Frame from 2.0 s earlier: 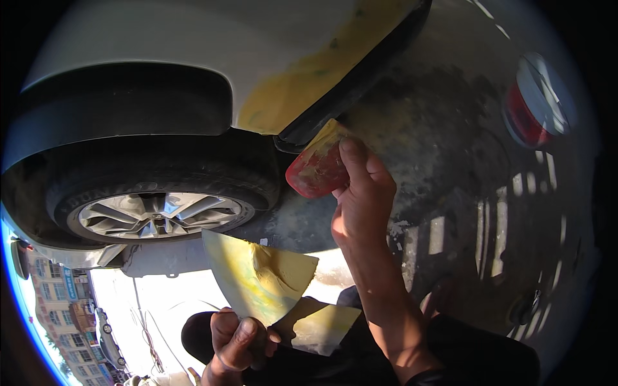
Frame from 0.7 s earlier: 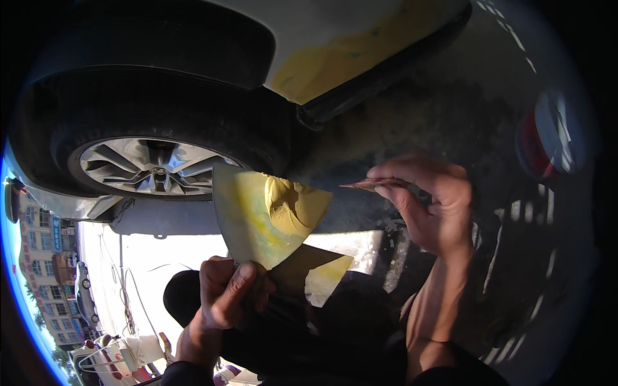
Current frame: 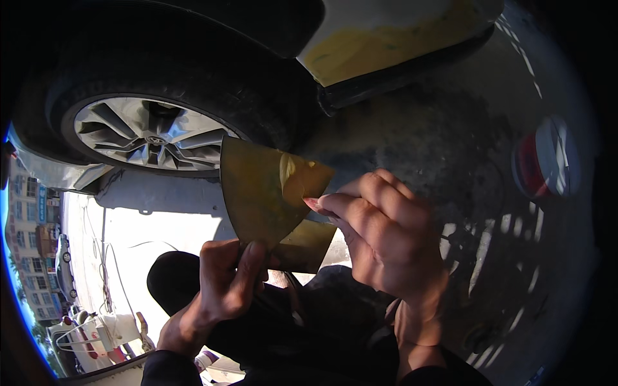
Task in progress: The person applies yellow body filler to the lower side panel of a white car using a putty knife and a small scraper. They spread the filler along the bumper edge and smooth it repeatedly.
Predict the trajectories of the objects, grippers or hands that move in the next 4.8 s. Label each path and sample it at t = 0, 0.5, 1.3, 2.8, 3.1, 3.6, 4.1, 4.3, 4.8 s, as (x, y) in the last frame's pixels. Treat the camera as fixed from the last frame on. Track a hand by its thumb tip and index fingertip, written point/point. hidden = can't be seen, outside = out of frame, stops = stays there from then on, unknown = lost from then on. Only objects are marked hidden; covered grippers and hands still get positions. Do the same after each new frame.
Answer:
small red plastic spreader: (317, 205) (379, 141) (356, 86) (342, 80) (315, 78) (339, 135) (299, 203) (291, 193) (279, 218)
pair of metal putty knives with yellow filler: (270, 198) (254, 200) (207, 237) (196, 244) (195, 242) (203, 233) (228, 219) (235, 219) (215, 211)
left hand: (257, 241)/(269, 267) (238, 246)/(258, 274) (192, 269)/(208, 294) (185, 270)/(187, 302) (187, 274)/(181, 303) (192, 259)/(205, 293) (216, 255)/(232, 277) (221, 256)/(235, 279) (203, 242)/(223, 266)
right hand: (337, 213)/(332, 202) (406, 127)/(400, 116) (357, 91)/(362, 69) (334, 86)/(345, 67) (313, 89)/(315, 65) (340, 138)/(349, 122) (327, 222)/(304, 203) (313, 211)/(292, 196) (298, 229)/(285, 218)

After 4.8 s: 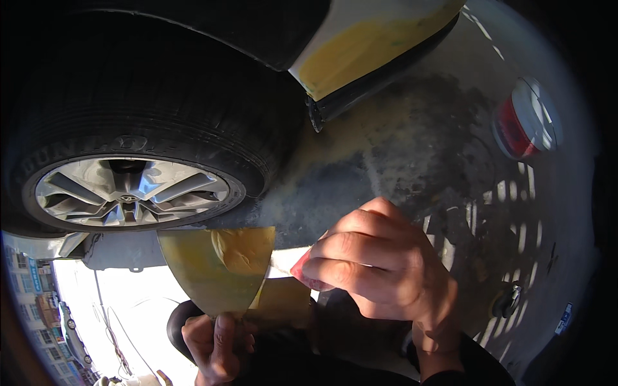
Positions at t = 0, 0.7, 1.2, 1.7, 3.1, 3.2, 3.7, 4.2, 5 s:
small red plastic spreader: (305, 269) (355, 109) (314, 89) (291, 127) (336, 169) (336, 177) (363, 240) (367, 213) (328, 156)
pair of metal putty knives with yellow filler: (220, 270) (203, 285) (199, 290) (200, 288) (222, 287) (233, 289) (288, 279) (329, 284) (286, 283)
left hand: (219, 311)/(247, 326) (207, 319)/(230, 336) (208, 325)/(229, 342) (205, 323)/(224, 340) (221, 325)/(243, 338) (230, 328)/(250, 345) (266, 331)/(291, 349) (310, 340)/(327, 360) (273, 337)/(311, 353)
right hand: (327, 274)/(315, 270) (339, 105)/(356, 90) (304, 108)/(324, 74) (303, 135)/(307, 113) (341, 169)/(344, 148) (344, 174)/(341, 152) (364, 250)/(360, 233) (366, 186)/(351, 180) (338, 141)/(335, 145)

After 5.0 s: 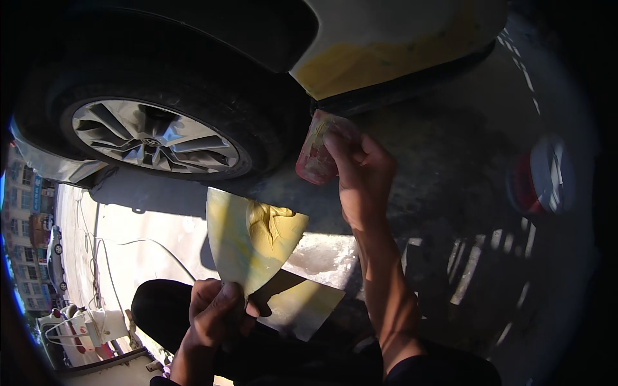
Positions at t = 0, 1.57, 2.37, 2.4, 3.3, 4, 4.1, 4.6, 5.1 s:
small red plastic spreader: (322, 148) (308, 209) (347, 187) (348, 190) (373, 182) (389, 177) (386, 179) (390, 188) (392, 201)
pair of metal putty knives with yellow filler: (253, 240) (248, 241) (269, 238) (275, 239) (268, 231) (272, 235) (273, 235) (277, 237) (292, 235)
left hand: (226, 279)/(254, 310) (221, 287)/(248, 311) (250, 281)/(265, 310) (254, 280)/(267, 311) (252, 273)/(270, 298) (257, 275)/(269, 304) (257, 276)/(269, 305) (260, 277)/(275, 304) (274, 280)/(291, 302)
right hand: (332, 136)/(331, 140) (314, 208)/(296, 196) (357, 179)/(350, 161) (357, 183)/(350, 164) (381, 173)/(374, 157) (394, 173)/(391, 159) (392, 176)/(389, 162) (393, 196)/(393, 176) (396, 206)/(400, 196)

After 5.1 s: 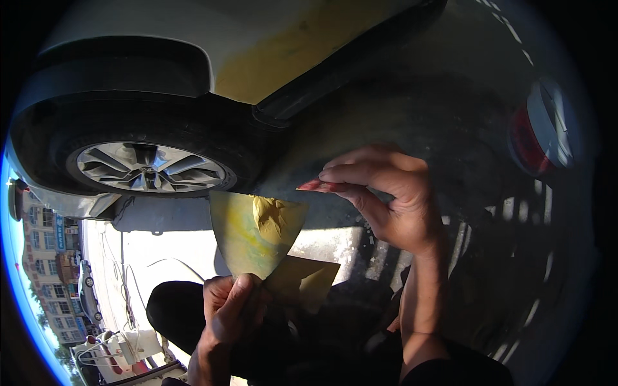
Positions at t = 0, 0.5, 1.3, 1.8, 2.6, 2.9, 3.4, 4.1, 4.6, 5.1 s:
small red plastic spreader: (325, 186) (290, 211) (332, 149) (312, 146) (311, 125) (311, 125) (308, 126) (273, 132) (256, 124) (243, 121)
pair of metal putty knives with yellow filler: (256, 234) (258, 240) (230, 241) (228, 250) (222, 257) (221, 256) (221, 257) (217, 261) (201, 263) (197, 266)
left hand: (241, 276)/(264, 297) (249, 281)/(266, 297) (223, 276)/(247, 299) (223, 286)/(244, 307) (217, 287)/(235, 312) (215, 287)/(232, 309) (219, 288)/(240, 303) (209, 292)/(233, 314) (194, 292)/(216, 312) (190, 296)/(212, 314)
right hand: (336, 190)/(328, 179) (316, 216)/(309, 214) (336, 148)/(332, 130) (320, 138)/(316, 128) (325, 117)/(316, 114) (322, 116)/(314, 111) (321, 118)/(315, 112) (284, 126)/(284, 120) (265, 116)/(268, 123) (249, 109)/(252, 107)

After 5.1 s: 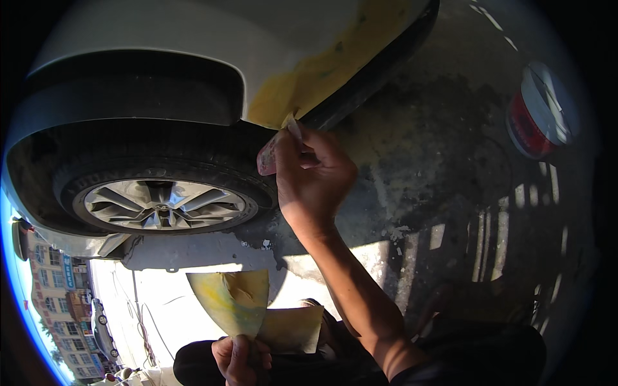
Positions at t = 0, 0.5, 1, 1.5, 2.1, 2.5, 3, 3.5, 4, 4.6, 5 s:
small red plastic spreader: (277, 147) (285, 153) (288, 140) (303, 143) (295, 132) (291, 118) (303, 169) (281, 256) (266, 293) (313, 137) (312, 122)
pair of metal putty knives with yellow filler: (234, 302) (235, 297) (235, 297) (236, 295) (237, 296) (234, 295) (231, 285) (248, 277) (239, 284) (231, 286) (230, 286)
left hand: (231, 334)/(256, 348) (232, 328)/(259, 346) (232, 329)/(259, 345) (231, 327)/(258, 344) (234, 327)/(260, 345) (230, 325)/(256, 344) (233, 320)/(260, 333) (252, 314)/(277, 326) (245, 317)/(270, 329) (234, 318)/(260, 335) (231, 319)/(254, 335)
right hand: (282, 133)/(284, 131) (293, 150)/(296, 148) (298, 127)/(297, 131) (311, 140)/(315, 137) (305, 120)/(306, 121) (280, 125)/(288, 102) (313, 157)/(311, 153) (297, 256)/(282, 254) (280, 290)/(272, 289) (314, 129)/(318, 126) (306, 122)/(312, 119)

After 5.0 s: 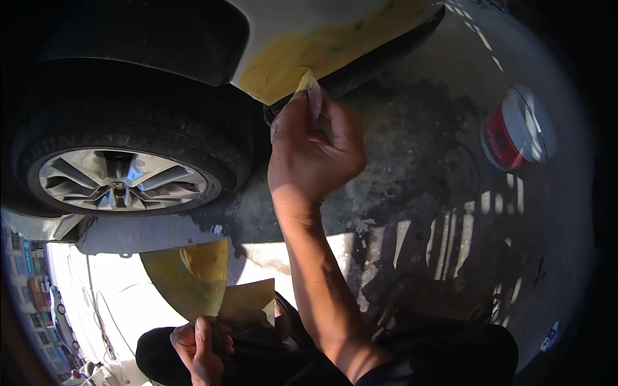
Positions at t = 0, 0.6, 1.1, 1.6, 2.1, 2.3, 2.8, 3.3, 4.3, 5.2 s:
small red plastic spreader: (303, 99) (269, 102) (302, 111) (291, 104) (264, 109) (280, 126) (302, 112) (301, 115) (366, 131) (405, 113)
pair of metal putty knives with yellow filler: (192, 278) (190, 277) (191, 276) (191, 276) (192, 276) (191, 275) (191, 276) (192, 276) (222, 259) (246, 263)
left hand: (195, 316)/(221, 332) (193, 315)/(218, 331) (195, 312)/(219, 329) (196, 311)/(220, 330) (196, 312)/(219, 330) (195, 312)/(219, 330) (195, 313)/(219, 330) (196, 312)/(220, 331) (221, 299)/(245, 316) (249, 303)/(267, 319)
right hand: (296, 99)/(304, 96) (255, 104)/(281, 71) (314, 99)/(316, 96) (302, 91)/(306, 84) (257, 111)/(264, 93) (283, 122)/(291, 110) (314, 103)/(314, 102) (314, 105)/(316, 101) (391, 126)/(383, 118) (422, 111)/(415, 102)

